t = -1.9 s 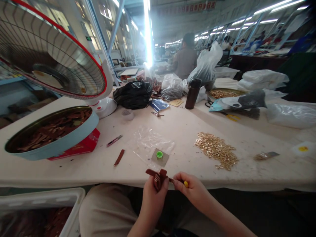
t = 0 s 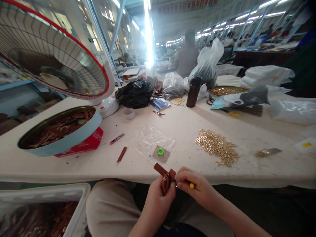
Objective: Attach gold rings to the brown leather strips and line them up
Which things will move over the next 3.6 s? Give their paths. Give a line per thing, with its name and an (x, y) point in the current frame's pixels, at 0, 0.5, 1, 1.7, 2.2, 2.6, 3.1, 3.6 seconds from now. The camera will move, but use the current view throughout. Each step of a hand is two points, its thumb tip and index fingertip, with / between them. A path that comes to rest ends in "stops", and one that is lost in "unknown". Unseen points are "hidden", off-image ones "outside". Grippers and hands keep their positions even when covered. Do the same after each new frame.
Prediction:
yellow-handled awl: (191, 185) (193, 184) (190, 180) (179, 177) (179, 148) (170, 147) (177, 144) (183, 160)
bunch of brown leather strips: (166, 182) (172, 186) (168, 181) (160, 176) (143, 163) (139, 164) (142, 164) (146, 171)
brown leather strip: (162, 171) (179, 170) (182, 167) (175, 166) (154, 154) (151, 155) (153, 155) (160, 158)
left hand: (175, 184)/(173, 188) (178, 189)/(177, 190) (176, 181)/(174, 186) (167, 173)/(169, 175) (150, 161)/(150, 163) (146, 160)/(146, 164) (149, 160)/(149, 165) (155, 167)/(155, 170)
right hand: (177, 184)/(179, 189) (180, 182)/(184, 186) (177, 176)/(175, 176) (167, 172)/(166, 173) (173, 143)/(173, 151) (165, 141)/(166, 149) (173, 138)/(172, 147) (185, 148)/(182, 163)

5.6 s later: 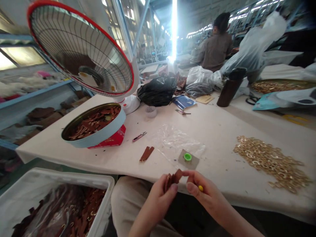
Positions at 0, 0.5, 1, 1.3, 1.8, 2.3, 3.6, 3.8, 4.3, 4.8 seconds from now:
yellow-handled awl: (200, 188) (233, 191) (283, 190) (272, 181) (276, 182) (258, 200) (241, 212) (238, 210) (238, 206) (247, 227)
bunch of brown leather strips: (171, 181) (190, 197) (193, 189) (191, 189) (193, 192) (209, 191) (194, 194) (196, 195) (199, 197) (203, 197)
brown leather strip: (177, 176) (205, 193) (197, 178) (194, 182) (197, 185) (216, 183) (197, 185) (201, 186) (203, 187) (207, 185)
gold ring: hidden hidden hidden hidden hidden (231, 193) (218, 198) (218, 195) hidden hidden
left hand: (176, 184)/(174, 187) (204, 205)/(197, 205) (212, 193)/(200, 187) (212, 193)/(199, 188) (213, 194)/(202, 198) (231, 192)/(224, 192) (212, 191)/(206, 190) (215, 192)/(210, 191) (220, 196)/(209, 199) (222, 199)/(215, 205)
right hand: (185, 183)/(181, 182) (212, 185)/(215, 192) (280, 187)/(269, 182) (271, 181)/(267, 180) (276, 184)/(275, 184) (232, 198)/(236, 198) (220, 199)/(221, 207) (221, 197)/(221, 206) (219, 196)/(220, 205) (225, 211)/(222, 212)

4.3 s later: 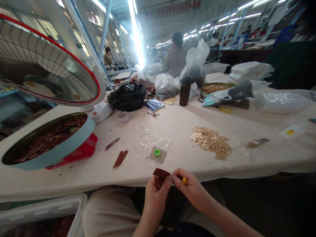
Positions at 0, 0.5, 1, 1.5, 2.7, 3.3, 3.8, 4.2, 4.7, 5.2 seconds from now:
yellow-handled awl: (184, 180) (188, 193) (190, 185) (189, 181) (178, 178) (175, 146) (167, 145) (177, 152) (188, 162) (178, 175)
bunch of brown leather strips: (158, 183) (161, 183) (167, 188) (168, 188) (158, 184) (139, 170) (137, 172) (144, 173) (146, 177) (150, 179)
brown leather strip: (162, 174) (164, 172) (173, 171) (179, 169) (169, 167) (147, 154) (143, 157) (151, 156) (157, 163) (164, 166)
left hand: (171, 177)/(167, 183) (173, 179)/(171, 186) (173, 185)/(174, 194) (175, 185)/(174, 193) (168, 181)/(166, 186) (147, 165)/(145, 168) (144, 168)/(143, 171) (153, 168)/(152, 172) (156, 174)/(153, 177) (161, 178)/(157, 182)
right hand: (171, 177)/(175, 184) (176, 187)/(175, 189) (175, 183)/(179, 183) (176, 179)/(175, 181) (166, 176)/(167, 181) (171, 138)/(169, 148) (161, 139)/(162, 148) (177, 138)/(176, 153) (184, 150)/(181, 162) (163, 173)/(166, 181)

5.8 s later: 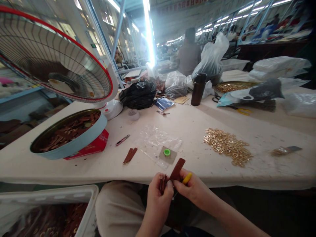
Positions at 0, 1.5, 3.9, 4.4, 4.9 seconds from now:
yellow-handled awl: (185, 181) (186, 182) (225, 167) (213, 192) (216, 207)
bunch of brown leather strips: (162, 183) (144, 164) (170, 179) (192, 210) (176, 202)
brown leather strip: (177, 170) (132, 155) stops
brown leather strip: hidden hidden (172, 183) (200, 230) (181, 210)
gold ring: hidden hidden hidden (196, 190) (196, 203)
left hand: (171, 182)/(168, 186) (150, 163)/(153, 163) (189, 185)/(182, 187) (189, 200)/(200, 202) (195, 204)/(191, 203)
right hand: (173, 183)/(172, 182) (170, 176)/(170, 178) (223, 165)/(220, 166) (199, 194)/(200, 204) (200, 208)/(200, 216)

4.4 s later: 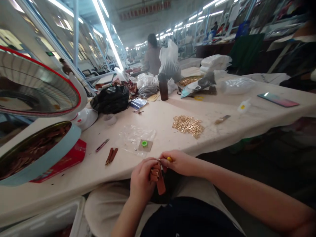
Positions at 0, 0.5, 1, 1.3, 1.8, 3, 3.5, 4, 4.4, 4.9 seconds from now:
yellow-handled awl: (169, 159) (167, 165) (157, 166) (153, 163) (158, 159) (161, 157) (157, 156) (159, 136) (148, 133) (148, 133)
bunch of brown leather strips: (155, 174) (138, 170) (127, 164) (130, 164) (139, 160) (147, 166) (146, 164) (134, 156) (129, 157) (129, 157)
brown leather strip: (160, 184) (142, 173) (128, 166) (132, 164) (143, 160) (153, 152) (152, 151) (141, 147) (135, 148) (135, 148)
gold ring: (159, 161) (155, 167) (144, 165) (143, 163) (149, 157) hidden hidden hidden hidden hidden
left hand: (153, 170)/(159, 167) (151, 166)/(150, 168) (141, 163)/(139, 168) (140, 161)/(139, 167) (149, 159)/(147, 163) (154, 164)/(155, 162) (150, 161)/(152, 162) (141, 153)/(142, 158) (134, 154)/(135, 158) (134, 153)/(136, 158)
right hand: (160, 163)/(163, 170) (157, 169)/(158, 175) (146, 169)/(148, 173) (144, 165)/(147, 170) (149, 157)/(153, 163) (151, 157)/(155, 163) (147, 157)/(147, 160) (155, 130)/(155, 138) (143, 129)/(145, 137) (143, 130)/(145, 138)

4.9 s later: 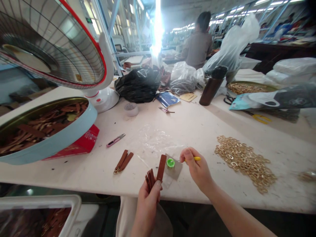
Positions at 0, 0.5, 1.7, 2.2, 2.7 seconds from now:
yellow-handled awl: (192, 159) (218, 183) outside (189, 213) (192, 217)
bunch of brown leather strips: (150, 180) (155, 192) outside (137, 188) (101, 169)
brown leather strip: (161, 169) (168, 175) (214, 225) (154, 174) (113, 163)
left hand: (160, 180)/(159, 183) (169, 193)/(165, 192) outside (143, 188)/(142, 190) (111, 170)/(116, 170)
right hand: (185, 150)/(182, 161) (222, 164)/(210, 180) outside (176, 208)/(172, 202) (181, 204)/(172, 210)

